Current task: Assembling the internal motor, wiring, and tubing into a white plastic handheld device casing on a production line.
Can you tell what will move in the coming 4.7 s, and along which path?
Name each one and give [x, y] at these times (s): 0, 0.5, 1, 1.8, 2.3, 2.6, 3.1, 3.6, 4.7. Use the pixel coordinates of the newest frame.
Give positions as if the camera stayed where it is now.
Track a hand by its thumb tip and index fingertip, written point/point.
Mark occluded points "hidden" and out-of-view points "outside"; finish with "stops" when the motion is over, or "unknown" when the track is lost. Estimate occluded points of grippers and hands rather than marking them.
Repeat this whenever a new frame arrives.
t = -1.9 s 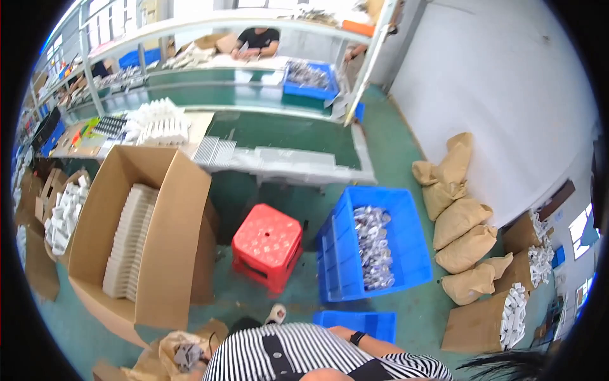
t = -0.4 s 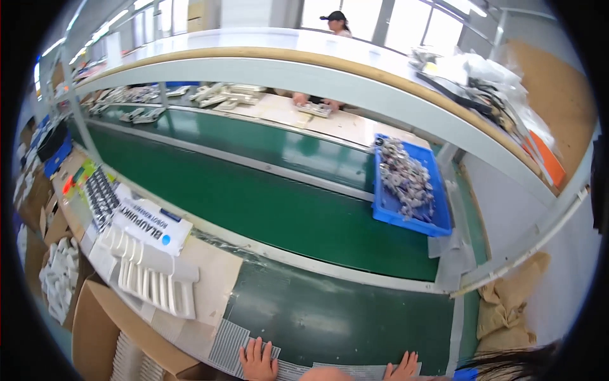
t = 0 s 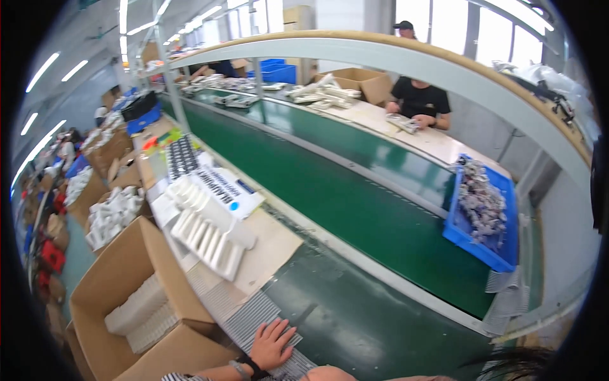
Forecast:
white plastic gun-shaped casing half: [233, 252] [233, 252] [233, 252] [233, 252] [233, 252] [233, 252] [230, 252] [313, 310] [369, 359]
left hand: [293, 348]/[295, 330] [294, 336]/[297, 319] [302, 357]/[300, 344] outside [249, 278]/[237, 260] [213, 246]/[205, 239] [209, 252]/[207, 246] [305, 337]/[310, 322] [308, 379]/[331, 367]

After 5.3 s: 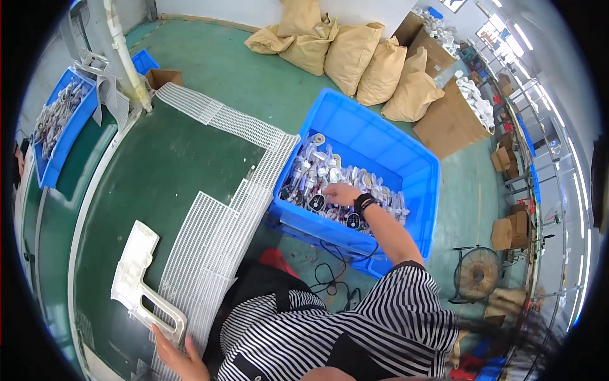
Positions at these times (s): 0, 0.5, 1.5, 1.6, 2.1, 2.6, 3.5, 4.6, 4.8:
white plastic gun-shaped casing half: [139, 281] [139, 281] [139, 281] [139, 281] [139, 281] [139, 281] [146, 290] [154, 304] [154, 306]
motor assembly with wires, battery and tubing: hidden [305, 182] [107, 267] [113, 286] [135, 306] [140, 275] [132, 278] [145, 292] [144, 293]
left hand: [187, 333]/[153, 324] [176, 343]/[161, 333] [167, 340]/[140, 311] [136, 329]/[116, 298] [115, 317]/[119, 303] [132, 300]/[128, 274] [131, 312]/[127, 310] stops
right hand: [325, 202]/[324, 194] [301, 186]/[298, 179] [101, 253]/[89, 236] [105, 290]/[90, 274] [147, 304]/[136, 294] [161, 263]/[126, 201] [144, 268]/[129, 266] [158, 292]/[143, 280] [157, 293]/[143, 281]

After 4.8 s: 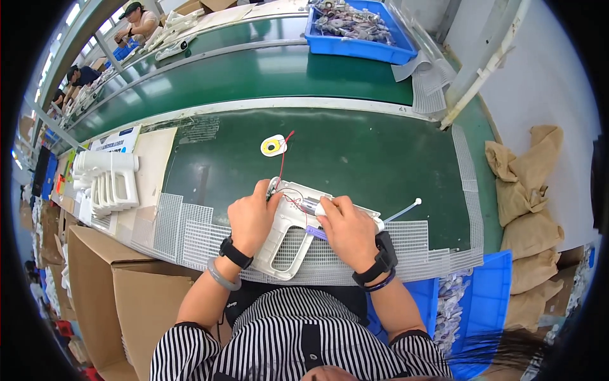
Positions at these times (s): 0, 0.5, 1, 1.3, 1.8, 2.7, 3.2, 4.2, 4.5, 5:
white plastic gun-shaped casing half: [297, 217] [298, 214] [296, 217] [296, 216] [296, 215] [290, 210] [286, 221] [255, 229] [273, 247] [272, 247]
motor assembly with wires, battery and tubing: [308, 205] [309, 204] [309, 206] [308, 205] [307, 206] [306, 204] [310, 208] [305, 207] [328, 204] [326, 189]
left hand: [279, 195]/[268, 185] [280, 195]/[272, 174] [280, 198]/[268, 173] [273, 199]/[269, 175] [270, 200]/[269, 176] [270, 199]/[266, 175] [281, 202]/[275, 180] [270, 196]/[272, 187] [303, 202]/[298, 177] [303, 195]/[302, 171]

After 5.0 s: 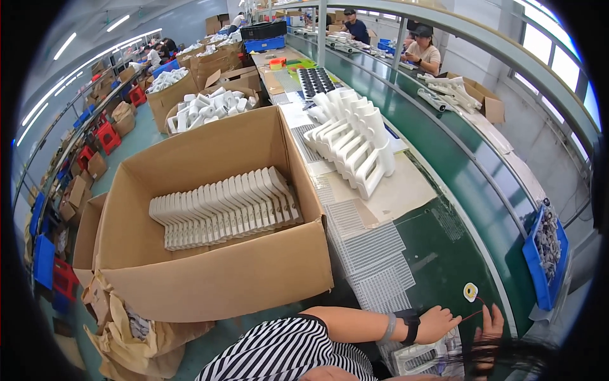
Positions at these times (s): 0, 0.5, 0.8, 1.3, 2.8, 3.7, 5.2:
motor assembly with wires, battery and tubing: [454, 341] [445, 340] [448, 347] [450, 345] [450, 347] [435, 336] [444, 342]
left hand: [443, 330]/[458, 318] [438, 319]/[448, 314] [438, 327]/[454, 317] [435, 324]/[459, 309] [410, 356]/[424, 349] [444, 323]/[434, 323] [413, 363]/[427, 355]
right hand: [477, 329]/[485, 313] [492, 325]/[496, 325] [483, 360]/[484, 364] [445, 380]/outside [447, 377]/[455, 374] [436, 335]/[447, 317] [451, 336]/[461, 323]

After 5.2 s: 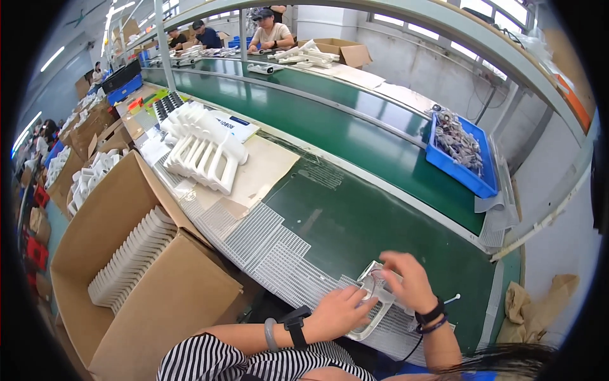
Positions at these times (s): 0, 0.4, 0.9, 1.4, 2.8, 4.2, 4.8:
white plastic gun-shaped casing half: [379, 293] [374, 296] [376, 300] [376, 296] [374, 298] [372, 298] [369, 302]
motor assembly with wires, battery and tubing: [380, 283] [378, 279] [376, 281] [376, 276] [367, 280] [411, 321] [416, 325]
left hand: [364, 316]/[372, 303] [358, 316]/[366, 306] [354, 320]/[367, 303] [346, 341]/[358, 309] [346, 312]/[368, 298] [412, 311]/[416, 313] [418, 312]/[418, 308]
right hand: [382, 275]/[384, 258] [378, 295]/[368, 284] [374, 297]/[373, 291] [371, 291]/[367, 287] [368, 288]/[368, 287] [400, 335]/[425, 323] [401, 335]/[430, 318]

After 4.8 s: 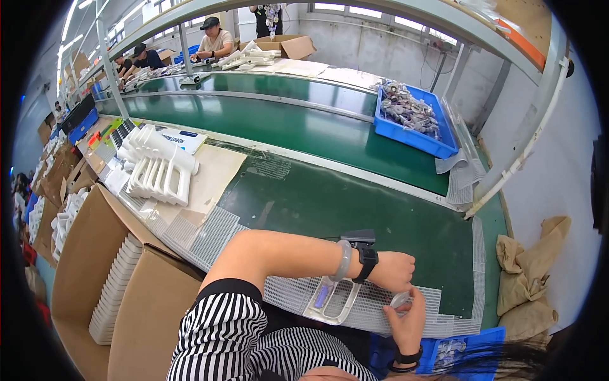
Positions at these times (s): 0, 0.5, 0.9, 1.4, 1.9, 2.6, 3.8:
white plastic gun-shaped casing half: [343, 284] [344, 284] [343, 287] [346, 277] [353, 280] [352, 277] [352, 273]
motor assembly with wires, battery and tubing: [398, 298] [404, 290] [403, 288] [396, 273] stops
left hand: [396, 285]/[396, 281] [393, 287]/[394, 282] [401, 285]/[396, 282] [388, 275]/[391, 272] [393, 270]/[393, 268] [389, 268]/[389, 267] [390, 274]/[389, 273]
right hand: [385, 311]/[411, 288] [397, 305]/[419, 280] [398, 301]/[416, 278] [402, 288]/[414, 264] [408, 282]/[413, 260] [405, 280]/[409, 260] [406, 285]/[411, 268]

